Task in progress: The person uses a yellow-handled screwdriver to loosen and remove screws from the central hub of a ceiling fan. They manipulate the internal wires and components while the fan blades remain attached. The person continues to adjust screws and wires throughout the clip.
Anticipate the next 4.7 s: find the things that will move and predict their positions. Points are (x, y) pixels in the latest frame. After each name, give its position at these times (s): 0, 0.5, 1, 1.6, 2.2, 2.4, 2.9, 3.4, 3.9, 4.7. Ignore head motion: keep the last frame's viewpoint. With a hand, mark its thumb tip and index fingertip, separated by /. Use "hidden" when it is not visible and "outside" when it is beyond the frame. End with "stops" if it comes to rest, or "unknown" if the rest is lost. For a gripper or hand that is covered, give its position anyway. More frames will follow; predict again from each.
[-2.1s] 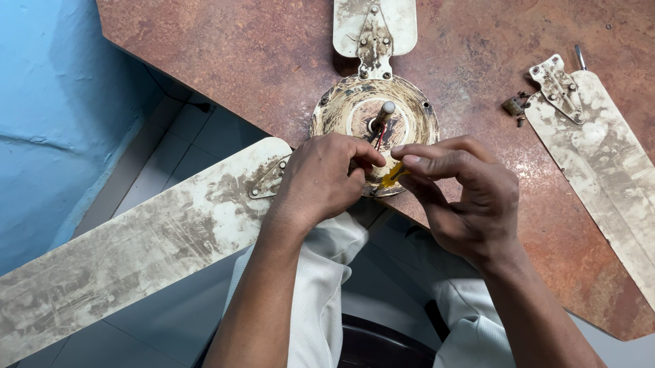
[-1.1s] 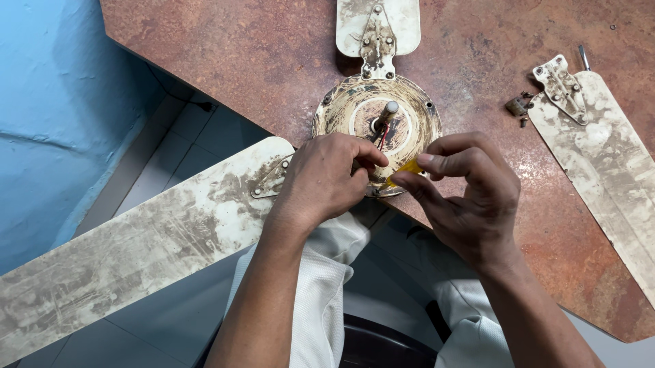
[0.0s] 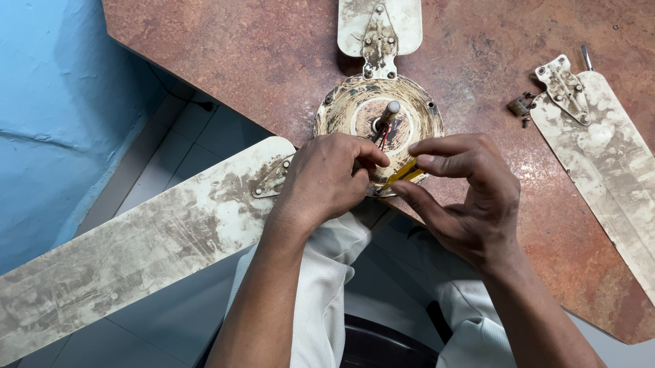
right hand: (395, 188)/(428, 173) (405, 180)/(416, 166) (407, 176)/(437, 178) (404, 170)/(435, 171) (399, 179)/(419, 166) (400, 182)/(410, 161) (394, 182)/(422, 171) (397, 179)/(426, 173) (392, 181)/(427, 170) (404, 183)/(423, 175)

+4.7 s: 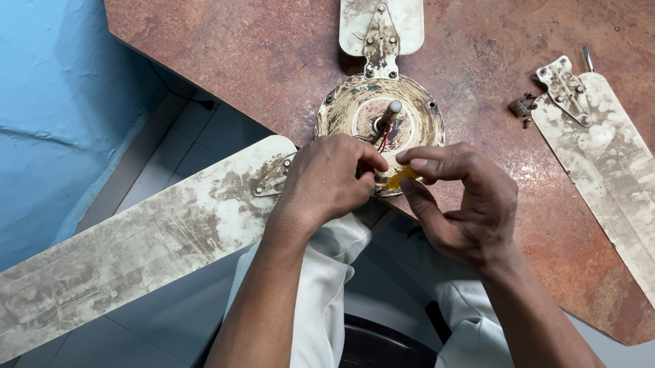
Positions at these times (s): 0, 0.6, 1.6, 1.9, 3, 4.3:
yellow-handled screwdriver: (400, 178) (400, 171) (409, 170) (399, 174) (402, 169) (412, 166)
right hand: (405, 183)/(424, 174) (399, 175)/(422, 165) (396, 181)/(434, 164) (400, 183)/(419, 168) (405, 178)/(427, 156) (403, 174)/(441, 155)

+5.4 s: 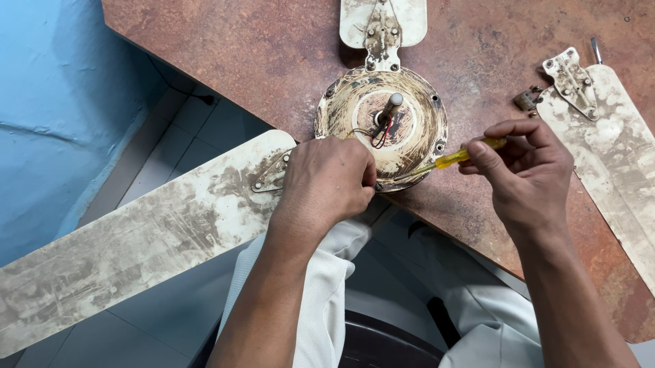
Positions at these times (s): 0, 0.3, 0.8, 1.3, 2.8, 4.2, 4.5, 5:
yellow-handled screwdriver: (452, 158) (439, 170) (441, 174) (427, 188) (436, 183) (404, 184) stops
left hand: (363, 187)/(369, 188) (364, 188)/(369, 187) (366, 187)/(370, 186) (366, 188)/(369, 186) (377, 188)/(377, 182) (369, 184)/(364, 177) stops
right hand: (475, 142)/(486, 134) (458, 162)/(465, 158) (462, 167)/(454, 163) (433, 177)/(438, 177) (425, 182)/(438, 187) (390, 198)/(385, 177) (389, 200)/(386, 177) (384, 194)/(392, 176)

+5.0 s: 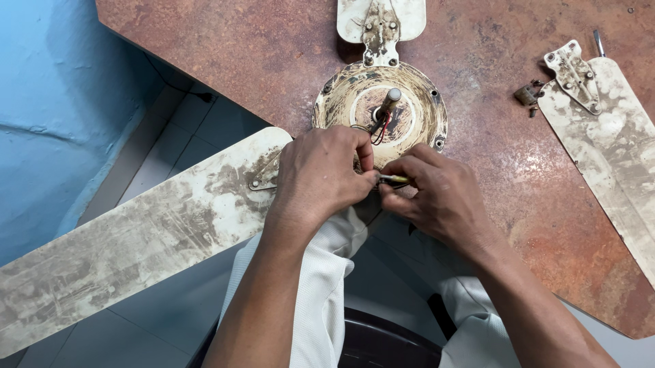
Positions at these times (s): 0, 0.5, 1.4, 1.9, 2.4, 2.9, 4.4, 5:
yellow-handled screwdriver: (401, 180) (461, 158) (491, 145) (581, 121) (575, 116) (558, 120) (523, 106) (518, 93)
small dark screw: (380, 179) (413, 163) (437, 146) (536, 115) (529, 113) (529, 113) hidden hidden
yellow wire with white connector: (358, 127) (359, 128) (394, 161) (397, 164) (371, 136) (360, 144) (343, 178) (343, 178)
left hand: (370, 180)/(363, 173) (402, 184)/(394, 170) (415, 173)/(408, 159) (413, 172)/(405, 166) (381, 137)/(387, 130) (376, 137)/(370, 124) (324, 98)/(329, 90) (314, 79)/(308, 57)
right hand: (381, 192)/(389, 173) (422, 163)/(421, 159) (444, 154)/(444, 150) (544, 122)/(549, 119) (554, 127)/(553, 112) (536, 131)/(530, 122) (521, 116)/(526, 101) (530, 83)/(542, 66)

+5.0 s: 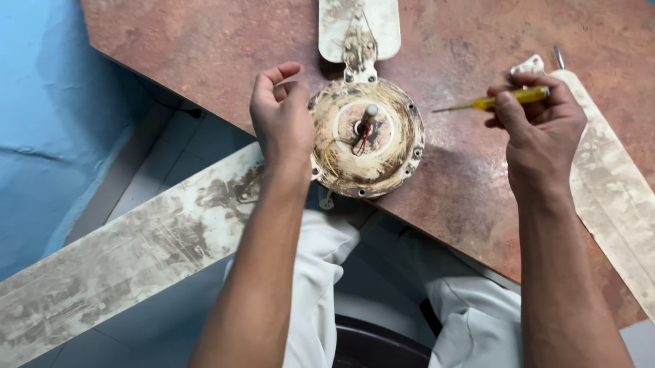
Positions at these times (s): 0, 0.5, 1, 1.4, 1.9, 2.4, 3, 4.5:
yellow-handled screwdriver: (493, 101) (484, 94) (348, 68) (341, 71) (336, 70) (333, 70) (322, 69) (309, 68)
dirty cream ceiling fan: (363, 137) (377, 137) (370, 136) (369, 137) (368, 137) (361, 137) (363, 136) (367, 135)
left hand: (304, 92)/(297, 72) (311, 117)/(307, 105) (310, 115)/(316, 107) (315, 115)/(317, 107) (315, 115)/(316, 107) (323, 78)/(328, 53) (327, 87)/(318, 77) (337, 77)/(315, 29)
right hand: (503, 92)/(514, 77) (493, 83)/(505, 60) (346, 61)/(355, 31) (339, 65)/(349, 37) (333, 65)/(340, 34) (329, 60)/(333, 25) (325, 65)/(325, 31) (382, 81)/(380, 92)

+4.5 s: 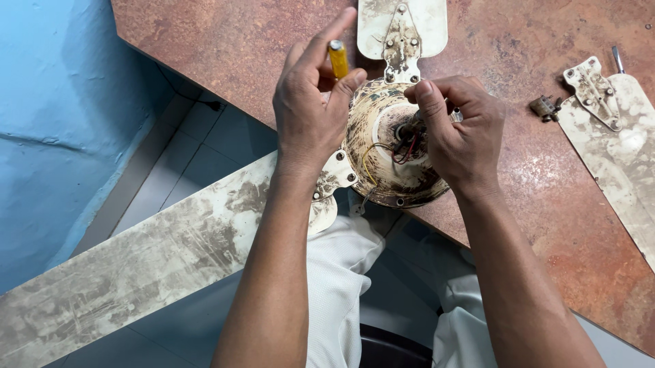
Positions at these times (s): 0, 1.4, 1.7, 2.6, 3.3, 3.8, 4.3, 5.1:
yellow-handled screwdriver: (340, 67) (340, 55) (344, 57) (359, 59) (359, 59) (356, 54) (357, 56) (362, 58)
left hand: (370, 78)/(350, 25) (343, 53)/(332, 19) (356, 59)/(337, 31) (369, 56)/(365, 21) (377, 60)/(361, 37) (367, 54)/(353, 42) (369, 58)/(360, 36) (372, 63)/(371, 30)

